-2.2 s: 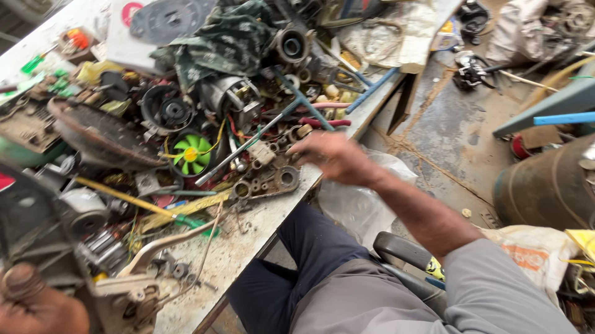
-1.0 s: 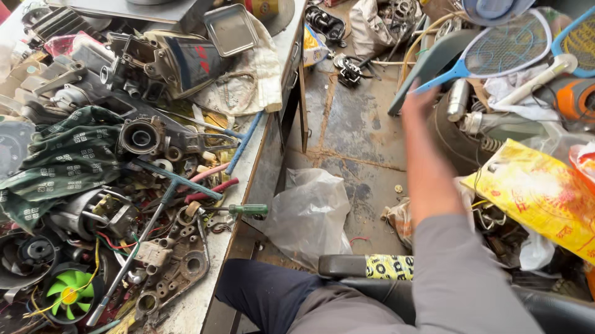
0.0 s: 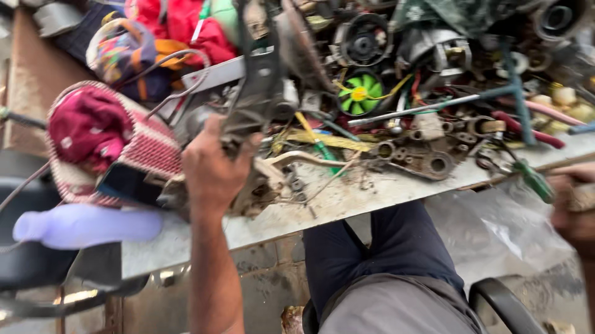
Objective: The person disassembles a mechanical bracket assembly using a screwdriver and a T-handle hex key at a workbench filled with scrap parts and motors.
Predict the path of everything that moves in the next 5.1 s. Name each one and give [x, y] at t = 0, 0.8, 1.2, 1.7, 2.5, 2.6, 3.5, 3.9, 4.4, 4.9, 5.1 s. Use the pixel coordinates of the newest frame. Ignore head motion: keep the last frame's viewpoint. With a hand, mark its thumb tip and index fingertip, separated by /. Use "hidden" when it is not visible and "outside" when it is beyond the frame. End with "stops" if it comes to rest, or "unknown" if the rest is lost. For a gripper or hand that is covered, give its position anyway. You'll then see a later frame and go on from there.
metal footrest bracket assembly with pedal and rod: [249, 125] [221, 153] [207, 164] [222, 169] [193, 228] [197, 228] [201, 142] [191, 143] [197, 154] [217, 149] [224, 149]
left hand: [264, 132]/[234, 126] [248, 161]/[205, 161] [236, 172]/[204, 173] [257, 187]/[217, 182] [206, 237]/[172, 216] [223, 231]/[181, 214] [221, 150]/[191, 133] [207, 143]/[185, 135] [211, 151]/[203, 140] [237, 155]/[239, 137] [260, 163]/[258, 140]

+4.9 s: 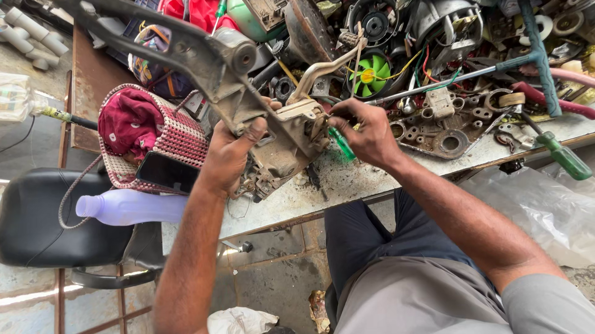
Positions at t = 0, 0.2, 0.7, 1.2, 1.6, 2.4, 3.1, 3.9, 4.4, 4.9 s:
metal footrest bracket assembly with pedal and rod: [249, 113] [255, 115] [253, 119] [249, 126] [242, 130] [225, 142] [224, 133] [233, 138] [256, 131] [273, 127]
left hand: [261, 120]/[268, 105] [279, 132]/[285, 112] [275, 133]/[279, 117] [268, 140]/[274, 118] [256, 144]/[260, 121] [236, 151]/[246, 125] [228, 137]/[235, 111] [213, 136]/[242, 122] [234, 116]/[258, 110] [265, 105]/[262, 106]
right hand: [331, 121]/[331, 113] [332, 121]/[331, 118] [329, 124]/[331, 119] [330, 128]/[328, 114] [331, 126]/[328, 116] [335, 130]/[333, 116] [331, 220]/[321, 164] [379, 151]/[377, 128] [384, 140]/[380, 122] [378, 144]/[375, 124]

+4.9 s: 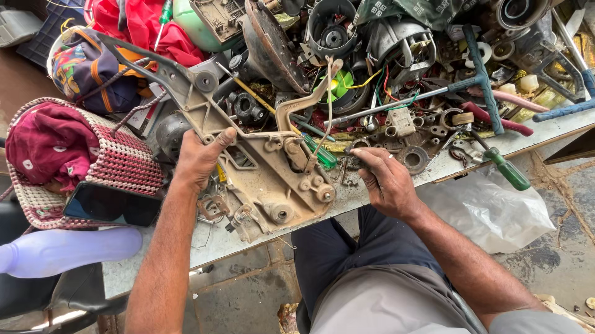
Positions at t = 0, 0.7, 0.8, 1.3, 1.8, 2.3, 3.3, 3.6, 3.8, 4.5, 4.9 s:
left hand: [233, 131]/[227, 129] [238, 137]/[202, 146] [231, 141]/[202, 149] [319, 208]/[287, 186] [325, 206]/[285, 172] [327, 206]/[285, 173] [332, 219]/[288, 187] [325, 216]/[288, 194] [325, 222]/[295, 200] [313, 219]/[295, 220] [314, 220]/[297, 220]
right hand: [357, 171]/[355, 151] [351, 175]/[353, 153] [351, 176]/[353, 154] [331, 136]/[312, 130] [335, 134]/[314, 136] [344, 159]/[326, 158] [316, 150]/[315, 147] [303, 151]/[310, 145] [305, 154]/[310, 144] [320, 157]/[314, 155] [320, 166]/[317, 157]

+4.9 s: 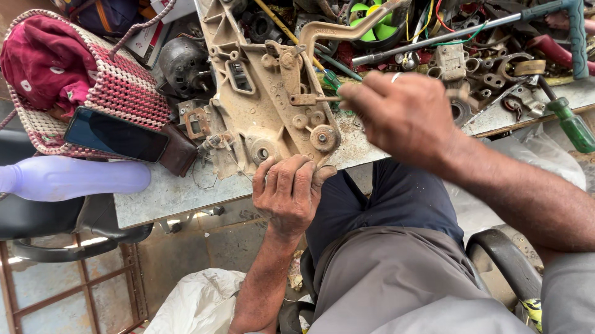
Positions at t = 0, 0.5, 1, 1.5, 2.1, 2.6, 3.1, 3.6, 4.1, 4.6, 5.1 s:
metal footrest bracket assembly with pedal and rod: [246, 79] [243, 77] [256, 81] [259, 83] [255, 82] [262, 80] [262, 86] stops
left hand: [331, 166]/[312, 165] [330, 172]/[308, 169] [344, 168]/[329, 167] [346, 169]/[329, 165] [315, 124]/[294, 101] [300, 124]/[298, 110] [326, 139]/[300, 107] [327, 137]/[305, 113] [329, 131]/[306, 119] [329, 130]/[305, 121] [322, 137]/[305, 123]
right hand: [346, 105]/[344, 93] [350, 90]/[353, 85] [369, 110]/[367, 99] [375, 118]/[370, 105] [389, 114]/[389, 99] [372, 111]/[386, 92] [364, 80]/[363, 58] [382, 98]/[386, 75] [383, 91]/[384, 72] [389, 84]/[380, 69] [380, 82]/[381, 68]

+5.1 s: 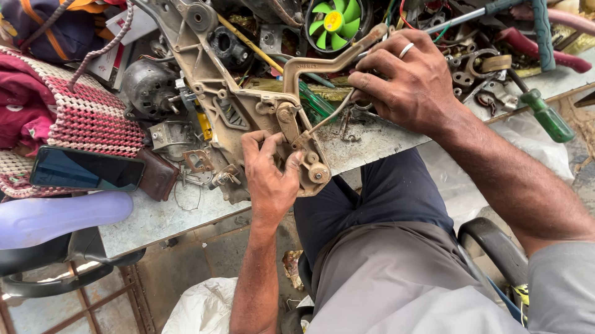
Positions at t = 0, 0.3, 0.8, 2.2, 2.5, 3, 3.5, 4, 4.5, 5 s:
metal footrest bracket assembly with pedal and rod: [234, 111] [234, 113] [236, 115] [243, 110] [242, 121] [242, 117] [253, 115] [280, 115] [303, 131] [320, 122]
left hand: [303, 153]/[285, 140] [301, 154]/[285, 144] [305, 155]/[285, 146] [303, 168]/[275, 147] [268, 225]/[232, 227] [239, 179]/[225, 166] [250, 193]/[229, 178] [270, 221]/[240, 181] [309, 217]/[267, 188] [309, 217]/[267, 194]
right hand: [354, 92]/[354, 78] [351, 94]/[353, 79] [350, 96]/[352, 82] [337, 71]/[337, 61] [373, 75]/[345, 65] [330, 186]/[330, 145] [336, 182]/[343, 146] [342, 178]/[356, 151] [351, 176]/[369, 160] [347, 156]/[340, 149]

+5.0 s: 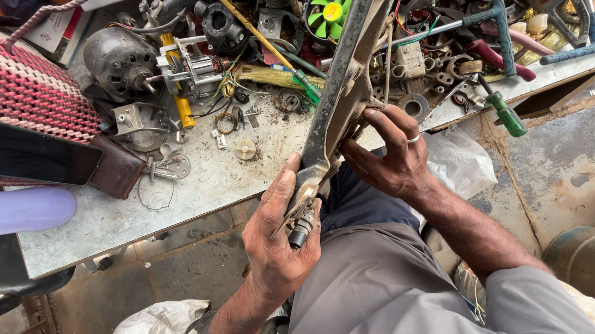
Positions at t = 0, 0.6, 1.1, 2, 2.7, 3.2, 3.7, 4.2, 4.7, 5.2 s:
metal footrest bracket assembly with pedal and rod: [339, 102] [341, 103] [348, 104] [345, 118] [341, 106] [342, 112] [342, 132] [342, 144] stops
long screwdriver with dark green handle: [486, 87] [486, 87] [486, 87] [501, 87] [542, 129] outside [506, 221] [519, 230] [507, 321] hidden
left hand: [319, 203]/[287, 172] [317, 201]/[289, 173] [323, 205]/[297, 175] [316, 207]/[286, 185] [313, 194]/[280, 170] [313, 196]/[281, 174] [318, 205]/[287, 185] [318, 209]/[289, 186] [323, 209]/[289, 185] [323, 196]/[286, 168]
right hand: [343, 149]/[341, 139] [345, 156]/[340, 142] [344, 145]/[340, 141] [510, 116]/[526, 102] [567, 205]/outside outside outside outside outside outside

